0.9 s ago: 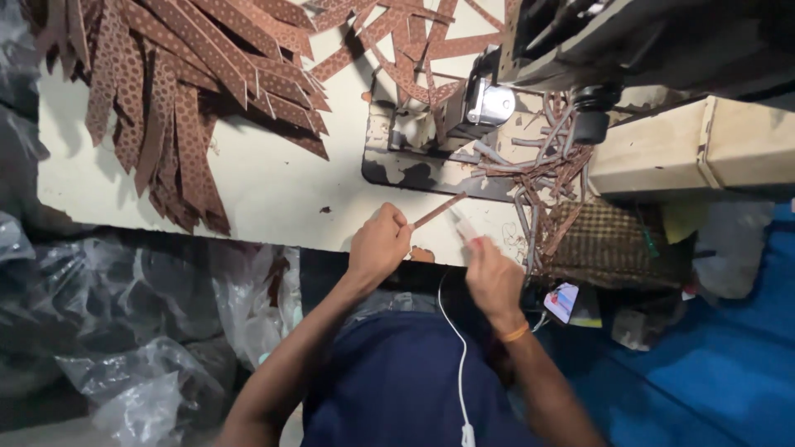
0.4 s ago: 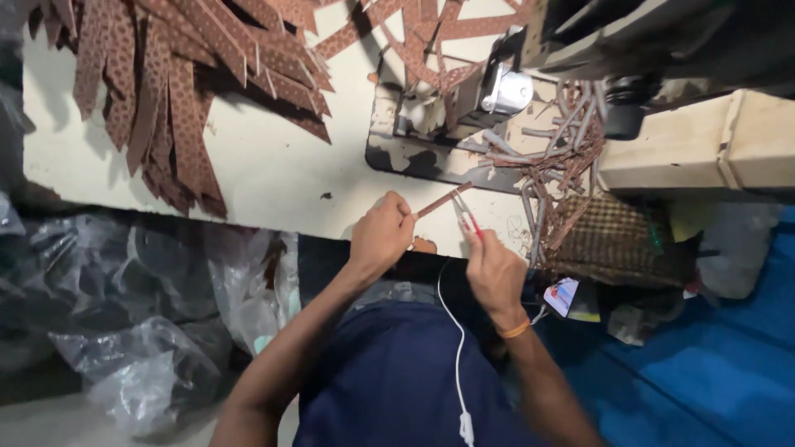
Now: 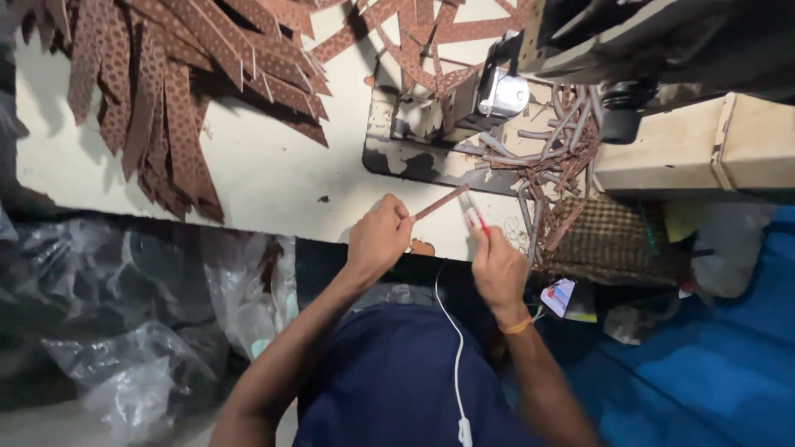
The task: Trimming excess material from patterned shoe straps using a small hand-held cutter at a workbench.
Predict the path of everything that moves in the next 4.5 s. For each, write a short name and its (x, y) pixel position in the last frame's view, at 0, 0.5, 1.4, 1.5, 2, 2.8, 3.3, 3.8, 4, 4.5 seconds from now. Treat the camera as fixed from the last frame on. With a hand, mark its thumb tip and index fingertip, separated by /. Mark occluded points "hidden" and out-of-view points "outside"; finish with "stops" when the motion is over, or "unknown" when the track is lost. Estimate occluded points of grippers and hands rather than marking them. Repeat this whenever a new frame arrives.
red-handled thread snips: (477, 217) (493, 201) stops
short narrow brown strip: (439, 204) (438, 200) (443, 212) (443, 208) (440, 208) (485, 258) hidden hidden hidden (483, 213)
V-shaped brown patterned shoe strap: hidden hidden hidden hidden hidden (372, 152) (460, 214) (482, 203) (476, 217) (473, 243)
left hand: (411, 215)/(401, 213) (408, 214)/(400, 212) outside outside outside (339, 165)/(358, 155) (456, 239)/(447, 227) (440, 298)/(438, 290) (427, 252)/(420, 233) (436, 223)/(444, 218)
right hand: (470, 237)/(472, 244) (490, 225)/(492, 229) (446, 220)/(442, 213) (445, 219)/(442, 209) (442, 216)/(438, 207) (495, 222)/(503, 190) (474, 237)/(464, 248) (493, 224)/(481, 236) (489, 232)/(476, 247) (485, 227)/(491, 196)

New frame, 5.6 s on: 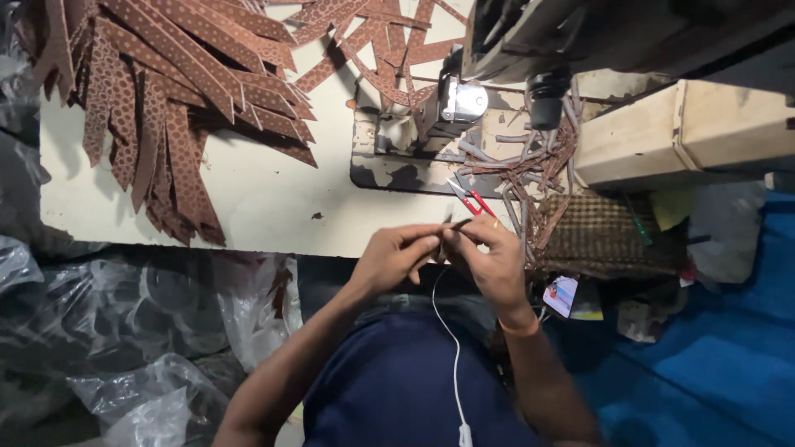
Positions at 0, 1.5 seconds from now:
left hand: (432, 239)/(442, 228) (438, 256)/(428, 250)
right hand: (458, 237)/(448, 233) (446, 214)/(463, 202)

